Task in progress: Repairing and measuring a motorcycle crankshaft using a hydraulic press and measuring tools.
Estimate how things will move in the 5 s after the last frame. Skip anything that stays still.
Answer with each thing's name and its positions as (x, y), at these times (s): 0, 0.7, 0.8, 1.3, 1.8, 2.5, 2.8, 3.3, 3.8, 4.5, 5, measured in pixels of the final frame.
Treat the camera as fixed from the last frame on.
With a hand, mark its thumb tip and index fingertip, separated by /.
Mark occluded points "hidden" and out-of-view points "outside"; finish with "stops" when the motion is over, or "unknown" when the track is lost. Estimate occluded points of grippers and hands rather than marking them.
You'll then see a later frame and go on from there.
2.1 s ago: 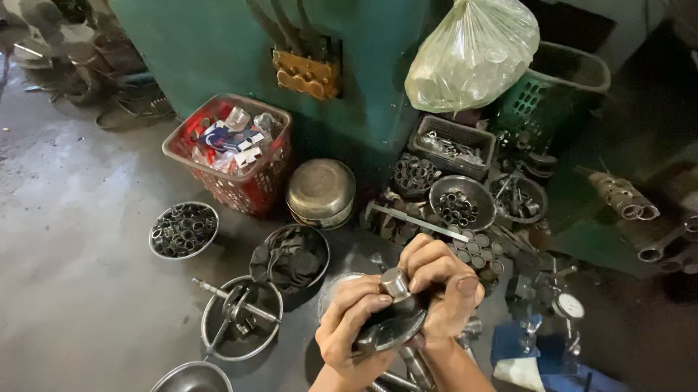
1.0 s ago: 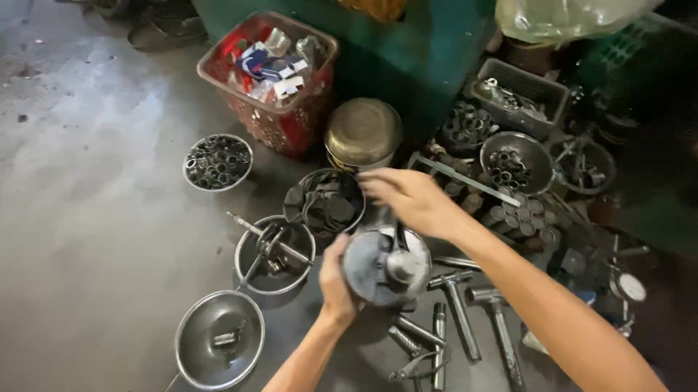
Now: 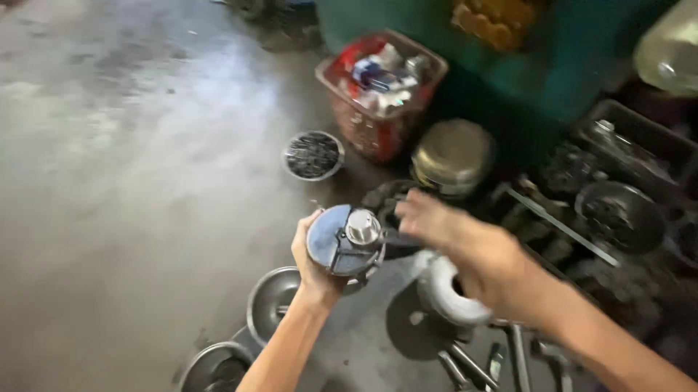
crankshaft half with connecting rod: (346, 242) (44, 186) (51, 189) (297, 229) (438, 261) (324, 233) (320, 255) (354, 221) hidden hidden hidden
crankshaft half with short shaft: hidden (225, 382) (225, 382) (225, 382) (225, 382) (225, 382) (233, 388) (154, 324) hidden outside outside
left hand: (313, 212)/(339, 207) outside/(31, 150) outside/(34, 151) (201, 202)/(280, 177) (426, 257)/(428, 247) (252, 314)/(240, 296) outside (155, 334)/(141, 377) unknown
right hand: (448, 251)/(411, 219) (226, 124)/(137, 4) (228, 127)/(142, 11) (420, 113)/(393, 98) (412, 195)/(380, 167) (316, 248)/(319, 210) (324, 292)/(324, 249) (373, 274)/(388, 208) unknown

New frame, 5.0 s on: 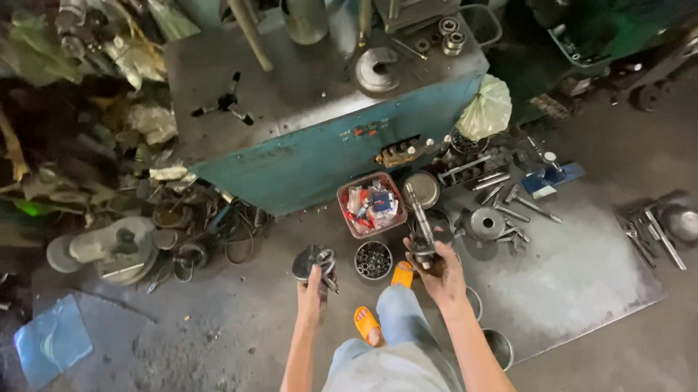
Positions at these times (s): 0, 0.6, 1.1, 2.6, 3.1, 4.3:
crankshaft half with connecting rod: (425, 248) (458, 159) outside hidden outside outside
crankshaft half with short shaft: (313, 265) (357, 166) (371, 82) (372, 71) (426, 24) hidden
left hand: (316, 267)/(319, 255) (371, 181)/(365, 169) (383, 98)/(384, 103) (375, 91)/(373, 104) (419, 32)/(418, 56) outside
right hand: (438, 245)/(435, 230) (445, 154)/(463, 137) outside outside (441, 24)/(416, 24) outside

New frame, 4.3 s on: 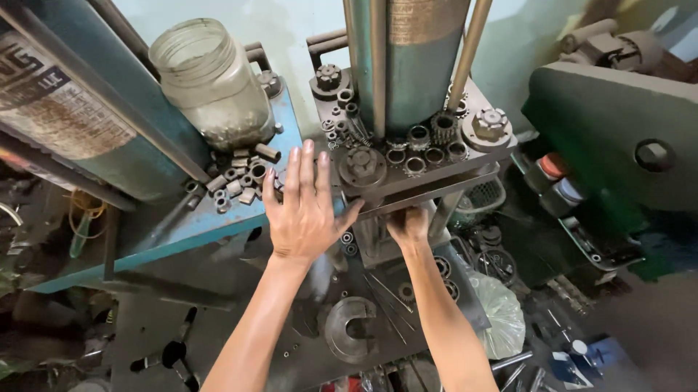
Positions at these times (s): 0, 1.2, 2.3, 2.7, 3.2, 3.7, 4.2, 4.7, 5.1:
press control lever with metal knob: outside outside outside (423, 379) (427, 373) (425, 366) stops
left hand: (358, 196)/(318, 152) (364, 203)/(315, 151) (347, 373)/(339, 368) (330, 356)/(322, 346) (396, 372)/(390, 357) (414, 386)/(409, 369) (412, 383)/(410, 367) (413, 385)/(411, 366) (414, 385)/(411, 371)
right hand: (417, 190)/(404, 184) (435, 158)/(412, 145) (426, 362)/(426, 354) (417, 357)/(418, 359) (418, 348)/(418, 341) (414, 340)/(415, 332) stops

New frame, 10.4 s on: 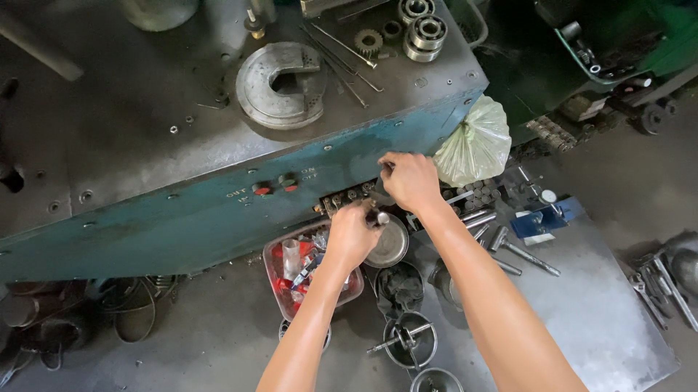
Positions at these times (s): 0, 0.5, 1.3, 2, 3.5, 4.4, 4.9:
press control lever with metal knob: (395, 171) (394, 169) (398, 220) stops
right hand: (385, 170)/(381, 163) (385, 168)/(382, 162) (405, 246)/(405, 250) (404, 233)/(402, 232) (408, 230)/(408, 227) stops

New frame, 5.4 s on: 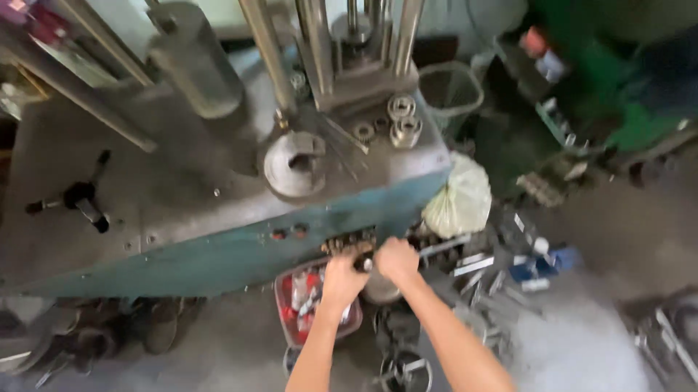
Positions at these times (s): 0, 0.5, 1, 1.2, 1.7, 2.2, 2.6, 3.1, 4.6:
crankshaft half with connecting rod: (354, 46) (354, 46) (354, 46) (354, 46) (354, 46) (378, 82) (403, 120) (446, 184) outside
crankshaft half with short shaft: (353, 29) (353, 29) (353, 29) (353, 29) (353, 29) (383, 69) (416, 112) (473, 188) outside
left hand: (367, 267)/(369, 244) (300, 260)/(299, 261) (308, 261)/(299, 252) (340, 248)/(333, 236) outside outside outside outside outside
right hand: (383, 252)/(390, 249) (374, 258)/(373, 249) (377, 259)/(378, 252) (376, 259)/(379, 255) (366, 64)/(378, 51) (347, 14)/outside outside (507, 182)/(488, 197) outside

